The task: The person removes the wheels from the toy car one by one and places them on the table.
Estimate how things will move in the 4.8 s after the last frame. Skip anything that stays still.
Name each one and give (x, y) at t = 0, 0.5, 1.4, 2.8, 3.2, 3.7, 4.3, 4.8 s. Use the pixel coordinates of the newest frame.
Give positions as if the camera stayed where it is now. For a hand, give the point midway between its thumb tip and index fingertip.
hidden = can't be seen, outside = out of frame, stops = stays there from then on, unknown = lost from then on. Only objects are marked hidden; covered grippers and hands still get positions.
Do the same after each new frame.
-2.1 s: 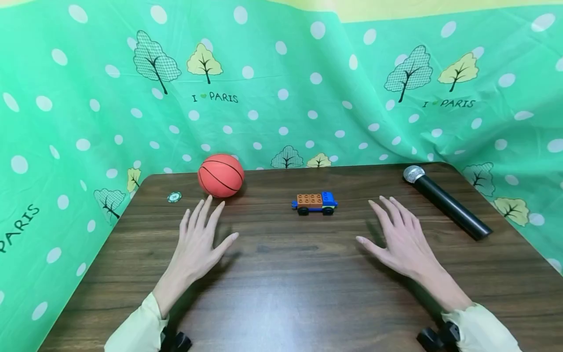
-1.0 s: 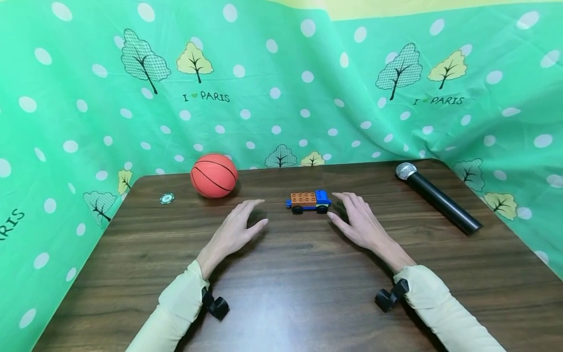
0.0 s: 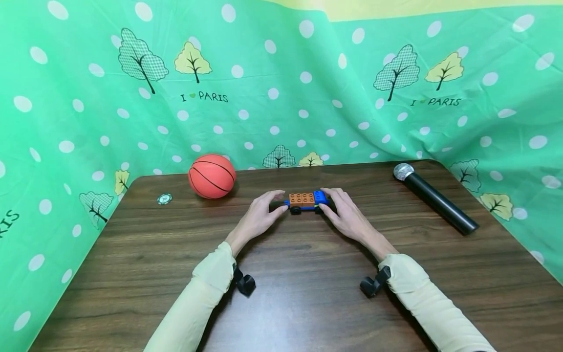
blue and orange toy car: (307, 200) (307, 200) (306, 201) (293, 214) (293, 211) (294, 216) (294, 222) (295, 223)
black toy wheel: (318, 209) (317, 209) (317, 210) (308, 220) (312, 207) hidden hidden hidden
black toy wheel: (296, 210) (296, 210) (295, 211) (281, 230) (289, 230) (300, 233) (307, 236) (307, 237)
left hand: (294, 200) (300, 200) (300, 200) (300, 205) (301, 203) (303, 205) (307, 210) (307, 212)
right hand: (330, 198) (329, 197) (329, 198) (316, 208) (317, 200) (313, 194) (309, 200) (309, 202)

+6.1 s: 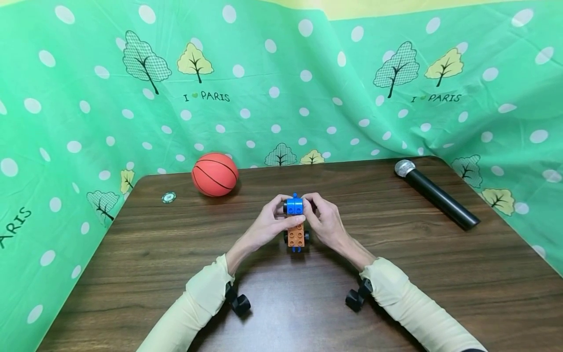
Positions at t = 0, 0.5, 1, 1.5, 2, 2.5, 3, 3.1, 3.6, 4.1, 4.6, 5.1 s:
blue and orange toy car: (296, 222) (295, 221) (294, 222) (293, 222) (293, 222) (288, 220) (285, 220) stops
black toy wheel: hidden hidden hidden hidden hidden (307, 203) (312, 196) (313, 196) (317, 195) (319, 196) (327, 194) (329, 195)
black toy wheel: (307, 238) (307, 236) (307, 237) (305, 238) (305, 238) (301, 233) (298, 233) (297, 233) (294, 233) stops
black toy wheel: (286, 239) (285, 236) (286, 238) (284, 239) (284, 239) (280, 234) (277, 235) (277, 234) (273, 235) stops
left hand: (309, 211) (308, 210) (307, 211) (306, 211) (305, 211) (300, 208) (297, 208) stops
right hand: (311, 202) (311, 202) (311, 203) (310, 203) (309, 203) (312, 199) (317, 196) (318, 195) (322, 196) (325, 196) (333, 195) (335, 195)

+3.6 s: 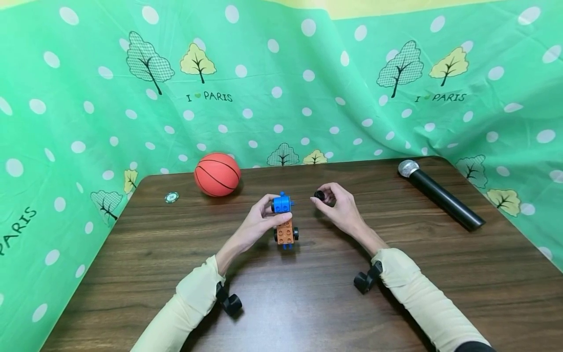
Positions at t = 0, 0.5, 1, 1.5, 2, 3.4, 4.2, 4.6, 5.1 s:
blue and orange toy car: (284, 220) (282, 221) (283, 222) (284, 222) (284, 222) (285, 217) (288, 209) stops
black toy wheel: (319, 196) (321, 196) (330, 194) stops
black toy wheel: (296, 234) (295, 234) (295, 234) (295, 235) (296, 236) (297, 230) (298, 222) (298, 220) hidden
right hand: (325, 196) (327, 197) (336, 195) (338, 195) (338, 196) (303, 225) (305, 216) stops

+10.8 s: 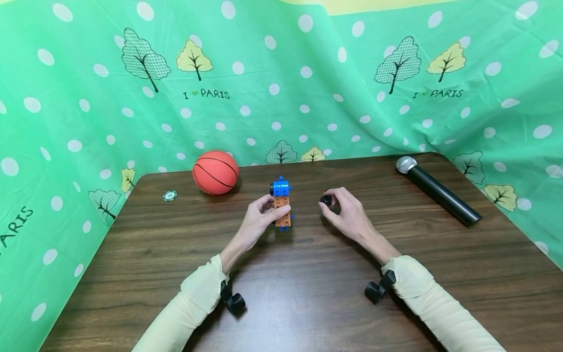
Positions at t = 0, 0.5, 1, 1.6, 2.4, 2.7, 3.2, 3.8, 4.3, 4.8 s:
blue and orange toy car: (281, 203) (280, 203) (281, 204) (281, 205) (283, 211) (287, 214) (289, 211) (287, 210) stops
black toy wheel: (326, 200) (341, 191) stops
black toy wheel: hidden hidden hidden hidden hidden hidden (273, 212) (285, 193) (294, 198) (297, 200)
left hand: (295, 205) (294, 205) (294, 206) (295, 206) (295, 213) (299, 218) (300, 214) (290, 202) (293, 203) (295, 204)
right hand: (333, 201) (348, 192) (351, 190) (351, 191) (316, 193) (302, 193) (308, 198) (308, 215) (300, 226) (308, 201)

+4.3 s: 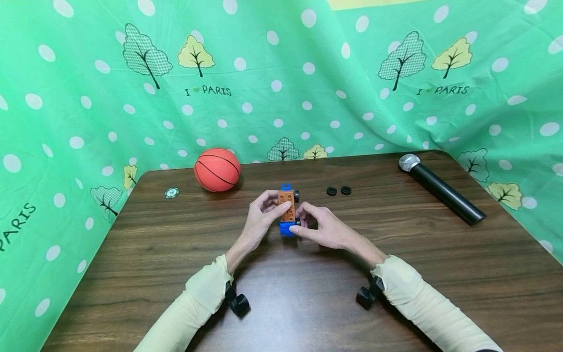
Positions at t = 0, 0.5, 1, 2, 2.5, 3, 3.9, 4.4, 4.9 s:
black toy wheel: (296, 197) (299, 198) hidden hidden hidden hidden hidden hidden (310, 200)
right hand: (302, 224) (310, 199) (305, 198) (307, 196) (306, 197) (308, 201) stops

